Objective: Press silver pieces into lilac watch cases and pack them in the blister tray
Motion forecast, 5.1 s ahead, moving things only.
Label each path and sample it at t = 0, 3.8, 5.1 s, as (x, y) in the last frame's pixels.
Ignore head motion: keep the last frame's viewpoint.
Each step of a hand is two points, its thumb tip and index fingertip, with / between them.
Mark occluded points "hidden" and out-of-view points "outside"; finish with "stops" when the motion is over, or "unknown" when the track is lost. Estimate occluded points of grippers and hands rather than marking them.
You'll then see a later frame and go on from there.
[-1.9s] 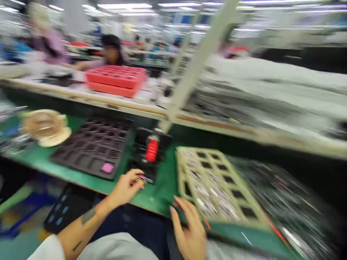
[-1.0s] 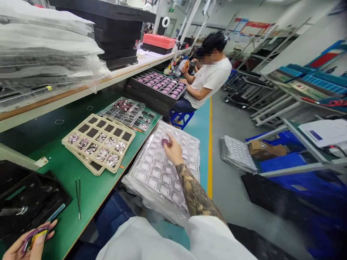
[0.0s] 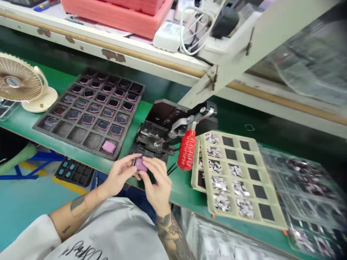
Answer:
red press lever handle: (187, 151) (187, 151) (266, 129)
lilac watch case: (139, 164) (159, 176) hidden
lilac watch back cover: (142, 165) (161, 177) hidden
left hand: (139, 166)/(142, 156) (149, 171)/(154, 160) (145, 168)/(150, 155)
right hand: (142, 171)/(141, 163) (159, 189)/(164, 175) (225, 127)/(259, 113)

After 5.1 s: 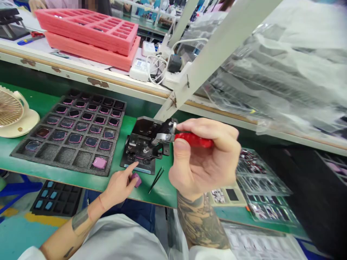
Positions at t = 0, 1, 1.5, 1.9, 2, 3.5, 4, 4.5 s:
black tweezers: (156, 180) hidden hidden hidden hidden (166, 183) (204, 181) (157, 174)
red press lever handle: (194, 139) (168, 150) stops
lilac watch case: (136, 180) (90, 159) (84, 161) stops
lilac watch case: (33, 146) (33, 146) (33, 146) (30, 145) (32, 144) (139, 172) (136, 169) (137, 173)
left hand: (136, 178)/(139, 165) (90, 162)/(93, 153) (38, 149)/(50, 141) (35, 143)/(40, 140) (42, 146)/(45, 139) (139, 175)/(140, 167) (134, 172)/(133, 163) (135, 175)/(133, 164)

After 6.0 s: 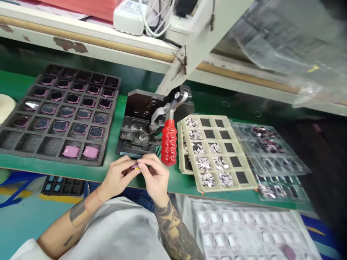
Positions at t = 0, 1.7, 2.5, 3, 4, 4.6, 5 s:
red press lever handle: (169, 143) (169, 143) (169, 143) (169, 143) (169, 143) (233, 95) (189, 54)
lilac watch case: (135, 167) (130, 166) (130, 164) (133, 161) (139, 171) (134, 166) (129, 171)
lilac watch back cover: hidden (248, 247) (135, 175) (127, 175) (139, 170) (134, 166) (129, 170)
left hand: (139, 169)/(140, 169) (136, 171)/(133, 157) (133, 168)/(132, 156) (133, 171)/(135, 152) (135, 173)/(141, 166) (139, 175)/(134, 163) (130, 176)/(131, 165)
right hand: (139, 162)/(137, 161) (249, 248)/(240, 234) (138, 173)/(130, 168) (128, 185)/(125, 170) (144, 170)/(140, 167) (199, 140)/(241, 73) (140, 154)/(134, 141)

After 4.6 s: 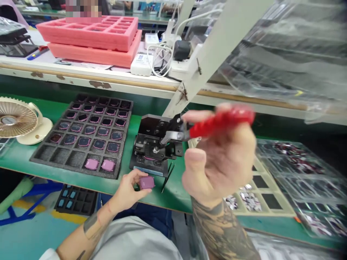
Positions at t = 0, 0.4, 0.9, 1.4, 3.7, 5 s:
black tweezers: (168, 177) (168, 177) (168, 177) (168, 177) hidden (180, 196)
red press lever handle: (221, 121) (173, 161) stops
lilac watch case: hidden (148, 157) (163, 177) (163, 179) hidden (85, 160)
lilac watch back cover: hidden (148, 157) (163, 177) (163, 179) hidden (85, 159)
lilac watch case: (147, 183) (143, 186) (147, 161) (150, 160) hidden hidden
lilac watch back cover: (147, 182) (143, 186) (147, 161) (150, 160) hidden hidden
lilac watch case: (55, 137) (55, 137) (55, 137) (55, 137) (101, 160) (153, 178)
left hand: (152, 192)/(147, 179) (144, 192)/(144, 181) (146, 167)/(150, 160) (150, 170)/(153, 164) (99, 156)/(100, 147) (153, 183)/(154, 172)
right hand: (194, 153)/(210, 116) (153, 171)/(146, 158) (165, 185)/(163, 171) (165, 187)/(163, 173) (168, 182)/(170, 167) (166, 187)/(166, 185)

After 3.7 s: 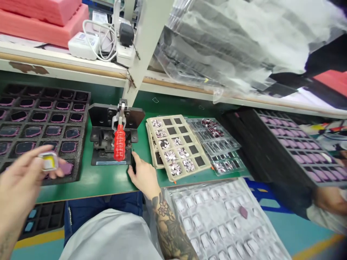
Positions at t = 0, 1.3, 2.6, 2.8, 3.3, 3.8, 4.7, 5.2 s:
black tweezers: hidden (138, 174) (175, 155) (145, 155) (141, 166) stops
lilac watch case: (49, 161) (113, 165) (110, 164) (111, 163) (114, 168) stops
clear film frame: hidden hidden (145, 155) (143, 140) (139, 111) stops
left hand: (46, 158)/(49, 147) (117, 170)/(118, 159) (110, 165)/(111, 156) (111, 167)/(110, 156) (113, 170)/(112, 164) (114, 172)/(114, 167) (115, 172)/(115, 168) (117, 170)/(118, 172)
right hand: (133, 165)/(133, 151) (127, 170)/(126, 168) (165, 155)/(164, 154) (146, 160)/(140, 157) (170, 145)/(167, 146) (170, 142)/(167, 143) (170, 138)/(170, 142) (123, 163)/(121, 161)

